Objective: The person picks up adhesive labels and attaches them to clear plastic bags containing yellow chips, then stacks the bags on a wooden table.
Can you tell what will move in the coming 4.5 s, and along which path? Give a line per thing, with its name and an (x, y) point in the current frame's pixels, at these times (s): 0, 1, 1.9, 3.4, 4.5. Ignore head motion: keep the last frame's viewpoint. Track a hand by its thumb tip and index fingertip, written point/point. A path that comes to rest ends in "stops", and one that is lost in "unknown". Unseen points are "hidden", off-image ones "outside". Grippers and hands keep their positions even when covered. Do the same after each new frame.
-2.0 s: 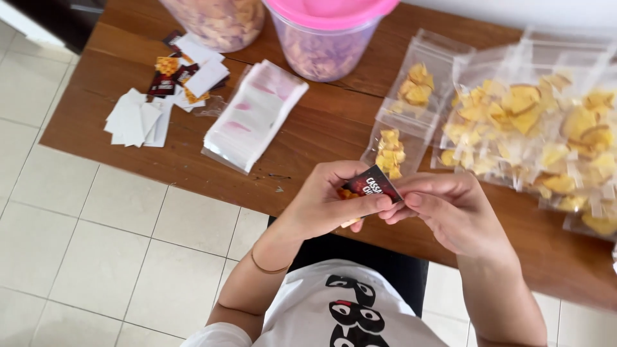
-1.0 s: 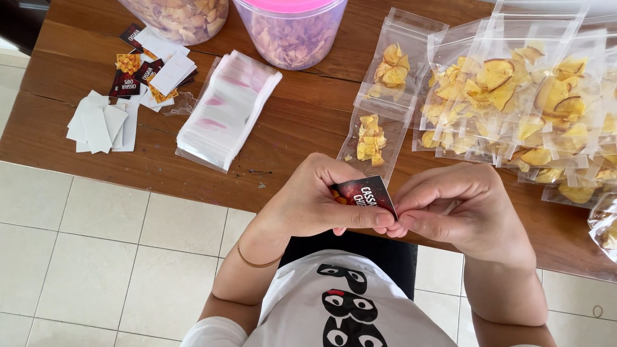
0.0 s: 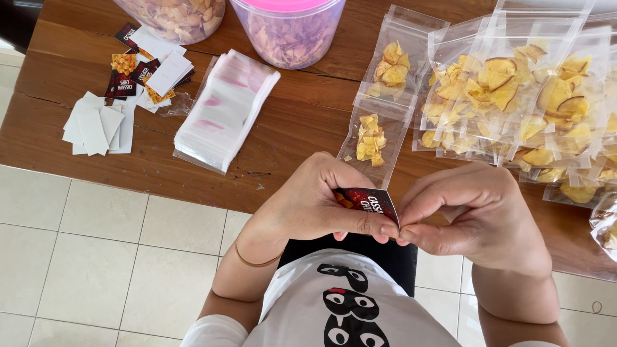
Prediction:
cassava chips sticker label: (367, 203) (362, 192) (359, 189) (356, 186) (354, 189)
left hand: (393, 232)/(393, 226) (387, 217)/(387, 218) (383, 214)/(384, 214) (385, 209)/(385, 211) (381, 214)/(380, 217)
right hand: (401, 232)/(402, 231) (396, 224)/(393, 225) (388, 222)/(394, 228) (390, 207)/(394, 218) (383, 218)/(390, 227)

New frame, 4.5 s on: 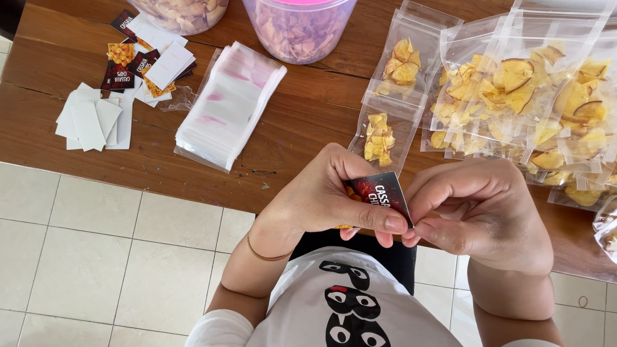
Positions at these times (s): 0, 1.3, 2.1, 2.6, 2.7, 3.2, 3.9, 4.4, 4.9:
cassava chips sticker label: (374, 195) (377, 189) (390, 159) (349, 140) (301, 146) (113, 150) outside (363, 159) (472, 145)
white label backing paper: hidden hidden hidden (365, 122) (316, 129) (139, 139) (120, 92) (115, 129) (115, 129)
left hand: (405, 222)/(401, 224) (406, 215)/(403, 212) (385, 173)/(388, 160) (332, 160)/(333, 162) (284, 152)/(287, 153) (108, 163)/(114, 162) outside (321, 199)/(332, 208) (372, 182)/(386, 161)
right hand: (405, 226)/(412, 234) (409, 212)/(413, 222) (396, 159)/(396, 158) (346, 161)/(352, 164) (325, 159)/(321, 165) (117, 135)/(130, 137) (100, 93)/(117, 94) (385, 130)/(382, 124) (483, 147)/(491, 147)

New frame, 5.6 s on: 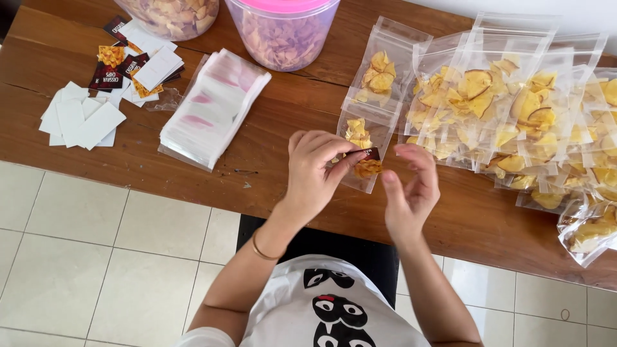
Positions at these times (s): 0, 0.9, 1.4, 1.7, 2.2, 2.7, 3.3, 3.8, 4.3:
cassava chips sticker label: (365, 161) (450, 173) (364, 157) (364, 149) (368, 146) (362, 155) (376, 193) (371, 147) (367, 140)
clear zip bag of yellow chips: (360, 138) (358, 150) (351, 135) (355, 137) (361, 134) (356, 129) (346, 124) (353, 123) (352, 121)
left hand: (365, 156)/(359, 152) (368, 139)/(342, 125) (349, 123)/(364, 109) (344, 121)/(368, 113) (344, 114)/(373, 110) (339, 111)/(374, 109) (329, 98)/(361, 99) (332, 105)/(362, 104) (331, 107)/(362, 104)
right hand: (384, 167)/(399, 153) (467, 182)/(470, 182) (381, 135)/(385, 151) (385, 132)/(386, 144) (386, 121)/(387, 130) (388, 143)/(390, 148) (394, 182)/(403, 185) (382, 129)/(391, 135) (378, 122)/(386, 129)

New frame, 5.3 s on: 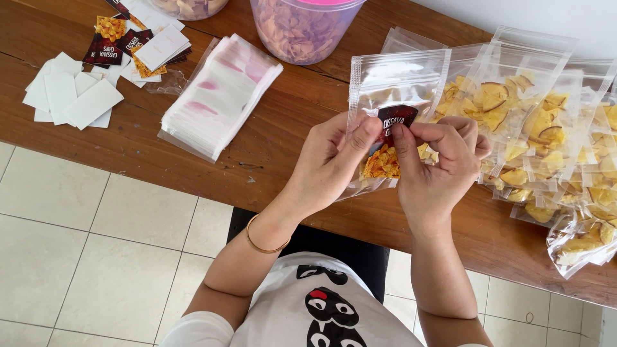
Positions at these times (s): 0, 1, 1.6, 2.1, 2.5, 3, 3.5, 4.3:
cassava chips sticker label: (389, 142) (393, 159) (379, 151) (376, 149) (385, 151) (393, 145) (384, 145) (396, 153)
clear zip bag of yellow chips: (389, 125) (398, 145) (385, 146) (382, 145) (392, 146) (396, 144) (392, 145) (399, 149)
left hand: (371, 128)/(377, 152) (400, 149)/(412, 132) (376, 123)/(387, 126) (372, 123)/(384, 126) (403, 131)/(410, 123) (401, 194)/(399, 123) (385, 125)/(391, 136) (401, 156)/(396, 139)
right hand: (399, 121)/(411, 130) (391, 151)/(447, 72) (368, 132)/(391, 113) (366, 157)/(374, 130) (389, 125)/(393, 130) (397, 110)/(403, 130) (373, 190)/(391, 139) (427, 113)/(412, 126)

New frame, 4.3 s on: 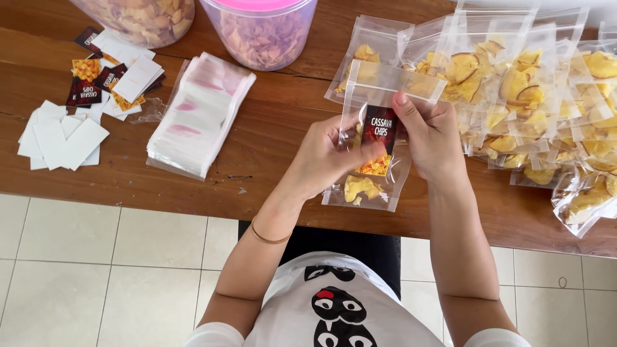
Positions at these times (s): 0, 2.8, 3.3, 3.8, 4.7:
cassava chips sticker label: (376, 141) outside hidden hidden hidden
clear zip bag of yellow chips: (379, 136) outside hidden hidden hidden
right hand: (397, 96)/(387, 112) outside unknown

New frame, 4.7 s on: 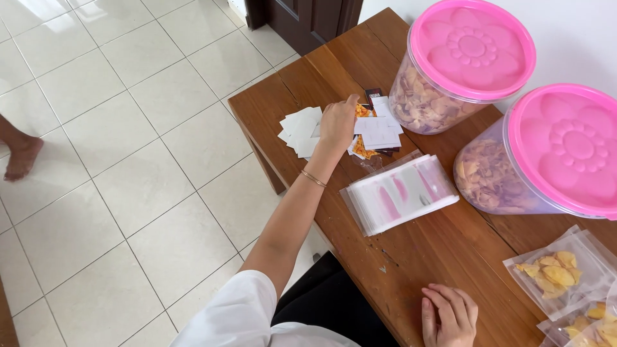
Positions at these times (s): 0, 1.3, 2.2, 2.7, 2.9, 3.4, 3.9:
cassava chips sticker label: hidden (446, 201) (540, 334) (539, 346) outside outside outside
left hand: (355, 115)/(356, 100) (444, 181)/(430, 189) outside/(541, 336) outside outside outside outside
right hand: (428, 295)/(425, 291) (449, 289)/(443, 287) outside outside outside outside outside

